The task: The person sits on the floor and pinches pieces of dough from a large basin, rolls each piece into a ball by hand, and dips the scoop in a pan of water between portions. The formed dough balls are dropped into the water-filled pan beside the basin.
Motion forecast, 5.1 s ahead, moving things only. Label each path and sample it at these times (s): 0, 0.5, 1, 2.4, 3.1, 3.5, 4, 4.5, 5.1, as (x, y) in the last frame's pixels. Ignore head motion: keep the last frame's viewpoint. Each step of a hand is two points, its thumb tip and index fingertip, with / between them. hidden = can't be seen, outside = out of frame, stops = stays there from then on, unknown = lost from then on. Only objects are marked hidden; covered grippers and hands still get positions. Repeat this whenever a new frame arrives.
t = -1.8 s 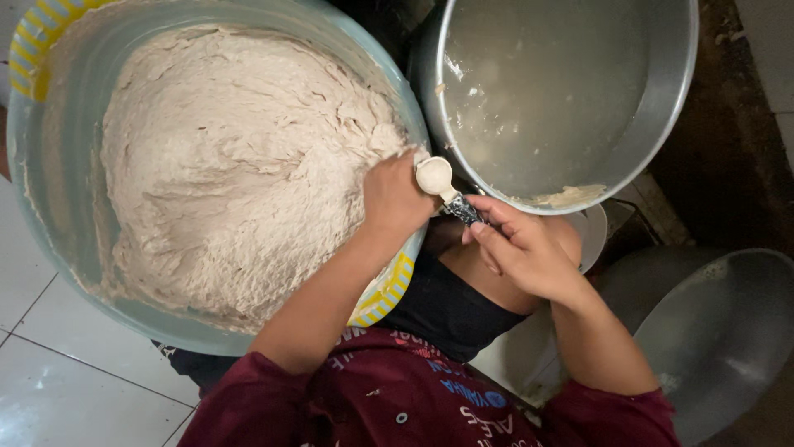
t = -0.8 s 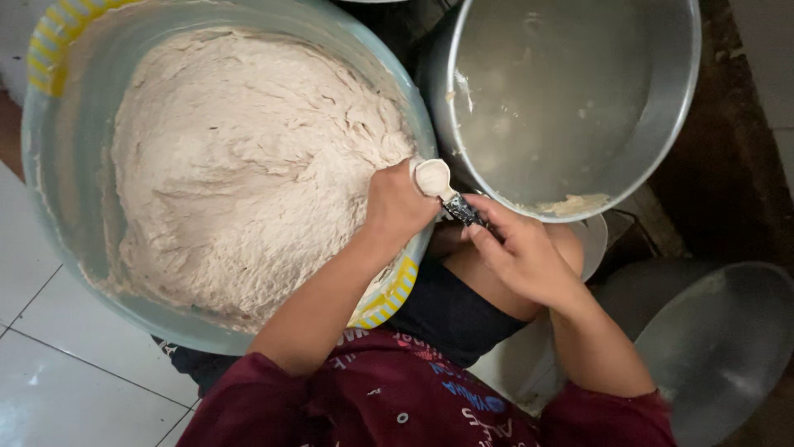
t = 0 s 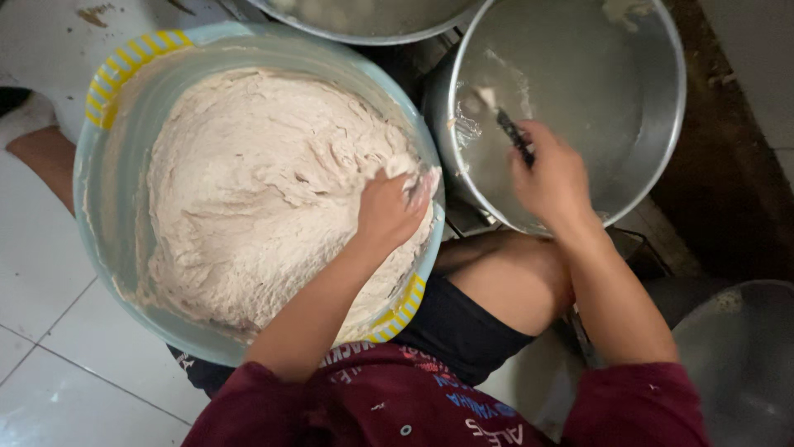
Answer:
white scoop with black handle: (500, 115) (459, 204) (499, 153) (472, 201) (499, 156) (468, 208) (467, 196) (501, 115) (455, 209)
dough ball: hidden (432, 190) (476, 137) hidden hidden hidden hidden hidden hidden
dough ball: hidden hidden hidden (424, 200) (479, 138) hidden hidden hidden hidden
dough ball: hidden hidden hidden hidden hidden (425, 203) (449, 167) hidden hidden
left hand: (432, 179)/(414, 174) (445, 199)/(432, 185) (436, 183)/(422, 175) (444, 196)/(424, 183) (442, 199)/(417, 186) (444, 204)/(424, 188) (429, 210)/(377, 174) (438, 191)/(414, 184) (443, 194)/(434, 185)
right hand: (512, 152)/(521, 124) (483, 235)/(479, 204) (519, 179)/(519, 149) (493, 232)/(489, 195) (518, 189)/(517, 153) (489, 239)/(481, 203) (487, 224)/(478, 192) (514, 156)/(520, 123) (478, 240)/(472, 205)

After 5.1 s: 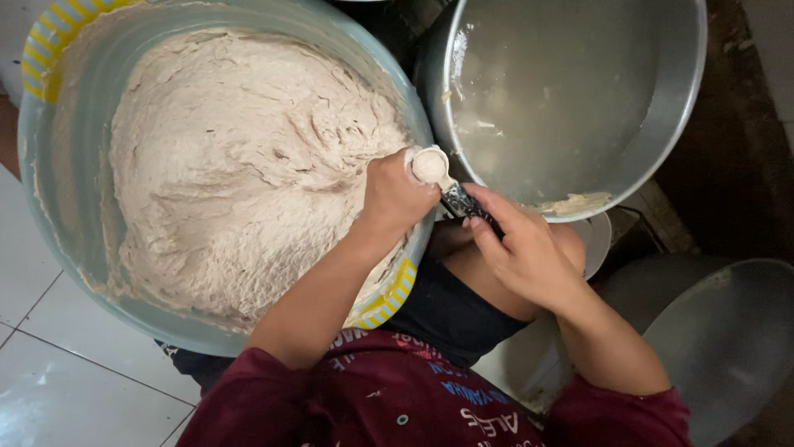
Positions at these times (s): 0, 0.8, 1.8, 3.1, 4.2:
white scoop with black handle: (450, 189) (473, 180) (490, 191) (550, 142) (497, 188)
left hand: (438, 171)/(428, 161) (446, 173)/(421, 147) (441, 170)/(425, 168) (440, 163)/(426, 160) (445, 172)/(429, 163)
right hand: (475, 222)/(469, 184) (497, 216)/(491, 177) (510, 226)/(509, 187) (550, 184)/(552, 164) (518, 217)/(512, 181)

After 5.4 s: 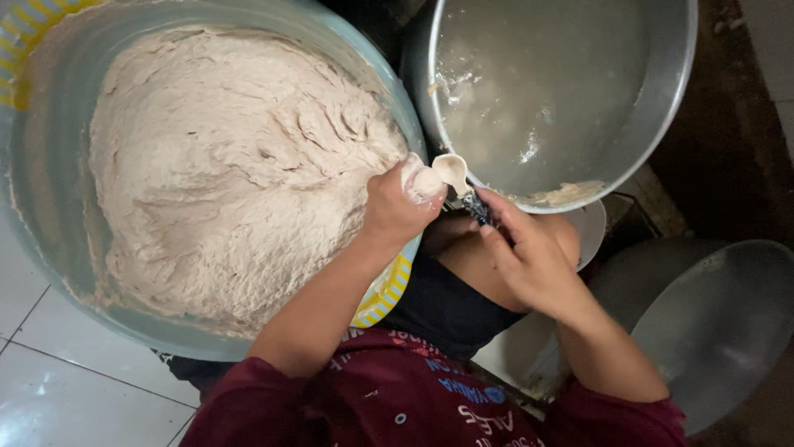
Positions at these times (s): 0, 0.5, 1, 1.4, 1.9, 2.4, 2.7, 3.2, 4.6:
white scoop with black handle: (466, 194) (475, 182) (533, 102) (483, 172) (484, 174) (483, 186) (450, 204) (537, 151) (470, 196)
dough ball: (427, 183) (459, 153) hidden hidden hidden hidden hidden hidden hidden
dough ball: hidden hidden hidden hidden hidden (415, 181) (433, 182) (505, 133) hidden
left hand: (444, 183)/(425, 174) (415, 198)/(365, 172) (423, 179)/(395, 151) (433, 164)/(415, 161) (425, 169)/(393, 155) (437, 172)/(417, 171) (442, 179)/(431, 177) (433, 170)/(407, 157) (444, 188)/(423, 177)
right hand: (484, 232)/(479, 191) (498, 214)/(485, 179) (543, 142)/(558, 115) (505, 201)/(499, 176) (504, 205)/(491, 178) (508, 215)/(498, 181) (475, 238)/(462, 201) (548, 186)/(551, 147) (492, 231)/(486, 193)

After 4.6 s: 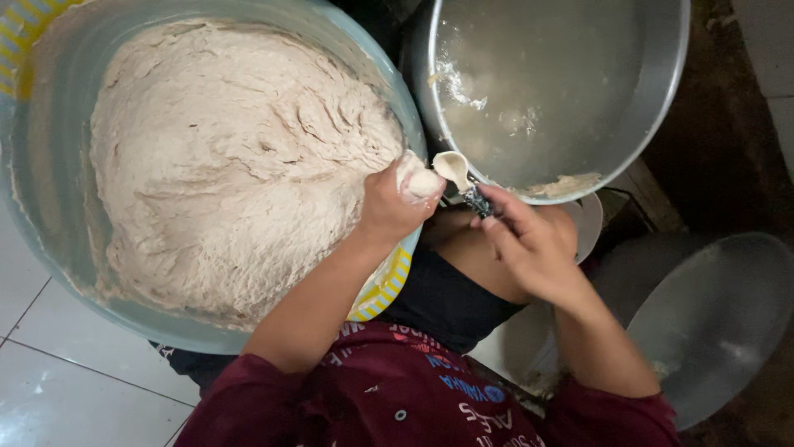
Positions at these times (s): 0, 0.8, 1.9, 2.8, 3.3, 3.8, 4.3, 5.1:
white scoop with black handle: (468, 190) (523, 105) (473, 182) (447, 197) (539, 152) (449, 205) (518, 131) (475, 191)
left hand: (443, 182)/(422, 171) (406, 142)/(366, 109) (424, 173)/(406, 152) (437, 182)/(424, 166) (428, 165)/(411, 171) (435, 188)/(425, 178) (396, 201)/(342, 170) (439, 177)/(420, 166)
right hand: (490, 224)/(483, 187) (534, 145)/(546, 109) (492, 214)/(483, 182) (468, 231)/(454, 200) (542, 186)/(546, 145) (466, 240)/(457, 196) (525, 168)/(528, 127) (500, 222)/(496, 192)

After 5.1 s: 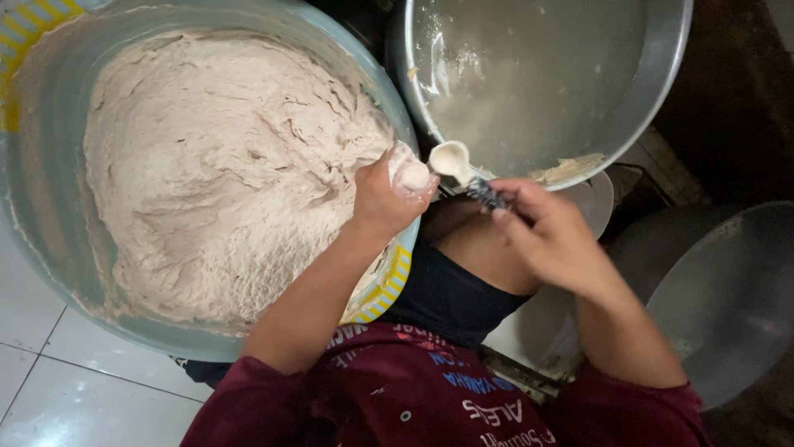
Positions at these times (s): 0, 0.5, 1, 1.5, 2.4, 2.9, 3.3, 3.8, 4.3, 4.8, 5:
white scoop with black handle: (473, 183) (488, 169) (470, 185) (476, 177) (446, 190) (471, 63) (471, 37) (280, 199) (579, 28) (536, 73) (528, 76)
left hand: (435, 170)/(415, 160) (417, 168)/(395, 163) (431, 176)/(416, 170) (428, 174)/(399, 158) (440, 176)/(422, 163) (357, 178)/(344, 193) (399, 244)/(409, 236) (421, 209)/(437, 217) (316, 102)/(287, 122) (411, 136)/(364, 118) (402, 134)/(391, 148)
right hand: (500, 213)/(495, 182) (512, 205)/(501, 174) (499, 216)/(492, 183) (499, 207)/(485, 176) (472, 221)/(461, 189) (491, 95)/(490, 65) (503, 92)/(502, 44) (405, 300)/(378, 215) (626, 77)/(614, 37) (547, 114)/(557, 70) (542, 120)/(552, 80)

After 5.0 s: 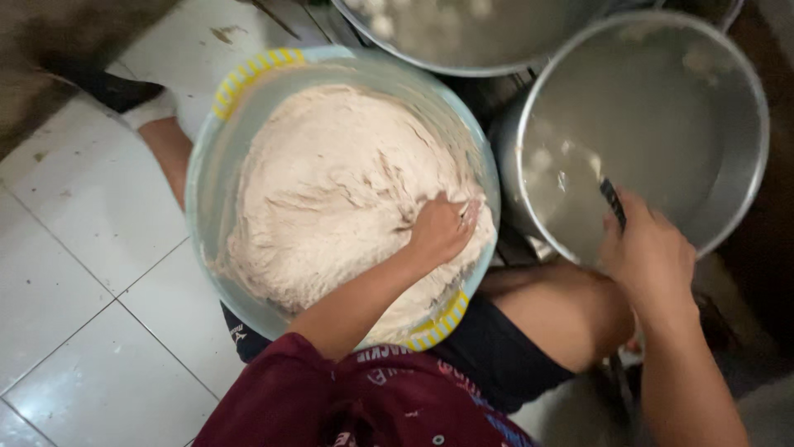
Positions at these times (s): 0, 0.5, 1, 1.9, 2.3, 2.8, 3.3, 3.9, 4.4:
white scoop with black handle: (603, 183) (518, 256) (584, 234) (517, 258) (594, 196) (536, 252) (570, 236) (527, 256) (569, 238)
left hand: (482, 202)/(469, 212) (496, 246)/(486, 235) (493, 233)/(479, 230) (486, 250)/(452, 221) (486, 239)/(462, 210) (501, 239)/(485, 223) (492, 230)/(475, 214) (506, 250)/(491, 232) (494, 235)/(476, 222)
right hand: (609, 220)/(624, 191) (534, 288)/(534, 253) (596, 272)/(600, 236) (537, 288)/(524, 262) (603, 232)/(614, 205) (552, 285)/(550, 262) (585, 273)/(585, 246) (544, 291)/(546, 258) (585, 275)/(580, 246)

